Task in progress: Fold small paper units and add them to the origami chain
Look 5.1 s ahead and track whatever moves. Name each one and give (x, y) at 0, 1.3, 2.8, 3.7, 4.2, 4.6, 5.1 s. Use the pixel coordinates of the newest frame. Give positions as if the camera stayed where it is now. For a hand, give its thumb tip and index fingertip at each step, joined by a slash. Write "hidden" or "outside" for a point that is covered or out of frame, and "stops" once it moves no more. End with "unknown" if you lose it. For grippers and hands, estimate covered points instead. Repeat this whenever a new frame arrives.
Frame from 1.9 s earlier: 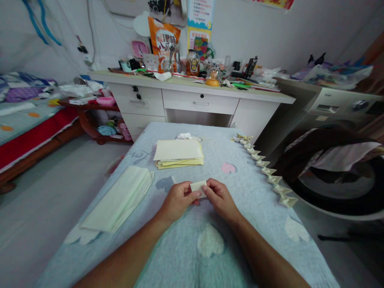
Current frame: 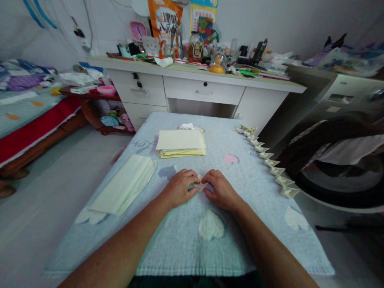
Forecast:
left hand: (198, 188)/(201, 186) (195, 182)/(194, 183) stops
right hand: (207, 189)/(201, 185) (205, 182)/(205, 183) (205, 180)/(206, 183) (205, 182)/(205, 182) (202, 183)/(203, 182) stops

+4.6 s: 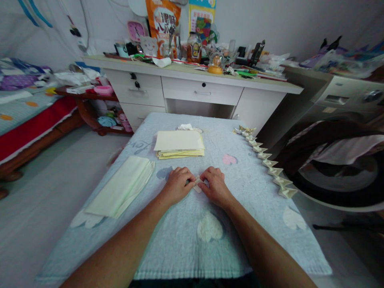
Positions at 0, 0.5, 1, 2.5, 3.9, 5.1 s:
left hand: (195, 183)/(195, 184) (195, 182)/(194, 185) (194, 181)/(194, 184) (191, 175)/(197, 176) (193, 181)/(202, 180) (197, 184)/(195, 182)
right hand: (199, 184)/(200, 182) (199, 182)/(199, 184) (203, 182)/(204, 183) (202, 180)/(206, 181) (204, 178)/(207, 181) (202, 182)/(203, 179)

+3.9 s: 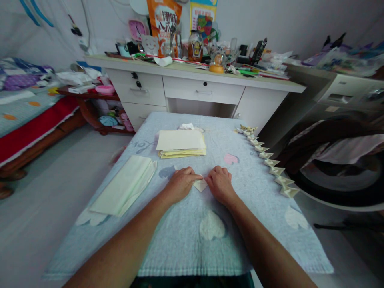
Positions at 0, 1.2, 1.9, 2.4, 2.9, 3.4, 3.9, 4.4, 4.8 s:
left hand: (195, 180)/(204, 179) (199, 183)/(197, 181) (198, 181)/(197, 181) (199, 177)/(198, 179) (198, 179)/(197, 178) (195, 181)/(193, 178) (194, 181)/(193, 178) (198, 182)/(200, 175) (199, 177)/(196, 174)

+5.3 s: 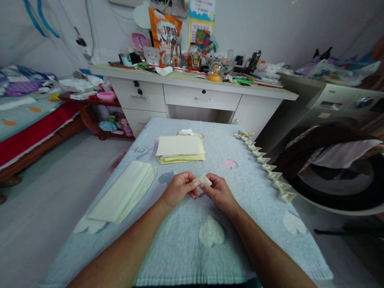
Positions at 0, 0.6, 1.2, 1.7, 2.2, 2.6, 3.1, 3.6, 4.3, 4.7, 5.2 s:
small cream folded paper: (203, 182) (202, 182) (199, 188) (199, 192) (198, 186) stops
left hand: (200, 183)/(196, 184) (199, 182)/(197, 180) (192, 188)/(197, 188) (193, 192)/(196, 193) (195, 191)/(196, 193) (194, 191)/(193, 192) (193, 187)/(192, 190) (193, 188)/(191, 190) (193, 187)/(189, 190) (192, 187)/(189, 190) (188, 186)/(186, 190)
right hand: (201, 185)/(203, 187) (199, 185)/(202, 185) (204, 187)/(200, 187) (204, 193)/(201, 193) (202, 191)/(202, 191) (203, 191)/(203, 191) (203, 186)/(203, 190) stops

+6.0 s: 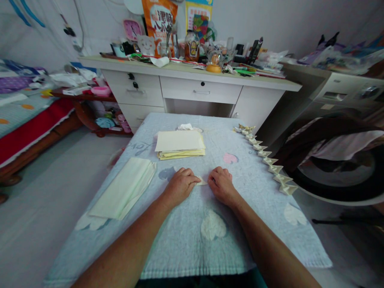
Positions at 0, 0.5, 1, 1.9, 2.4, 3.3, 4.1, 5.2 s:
left hand: (197, 182)/(202, 183) (196, 182)/(194, 176) (198, 183)/(196, 182) (200, 182)/(199, 182) (202, 181)/(199, 182) (203, 182)/(202, 181) (202, 177)/(199, 179) (206, 183)/(202, 186)
right hand: (209, 179)/(209, 183) (204, 183)/(206, 183) (204, 185)/(203, 181) (203, 180)/(205, 186) (202, 181)/(205, 185) (207, 176)/(207, 183) (200, 183)/(205, 189) (205, 178)/(208, 184)

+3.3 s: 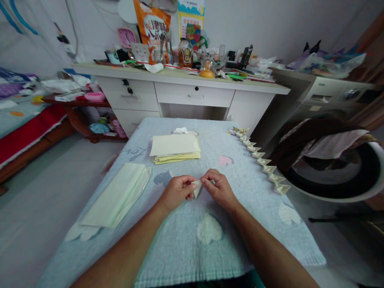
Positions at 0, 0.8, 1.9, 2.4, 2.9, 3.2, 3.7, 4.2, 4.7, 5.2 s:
small cream folded paper: (197, 187) (195, 181) (200, 190) (196, 183) (200, 180) (199, 180) (198, 180) (195, 180) stops
left hand: (198, 185)/(198, 184) (197, 180)/(195, 182) (201, 186)/(197, 189) (196, 182)/(192, 175) (197, 187)/(198, 179) (199, 189)/(196, 178) (198, 186)/(196, 177) (195, 182)/(195, 176) (194, 180)/(192, 178) (197, 183)/(191, 173)
right hand: (202, 179)/(203, 186) (195, 186)/(200, 192) (199, 180)/(203, 187) (197, 185)/(199, 189) (198, 182)/(202, 188) (198, 184)/(201, 189) (199, 184)/(202, 189) (201, 184)/(197, 180) (202, 185)/(193, 179) (201, 182)/(200, 174)

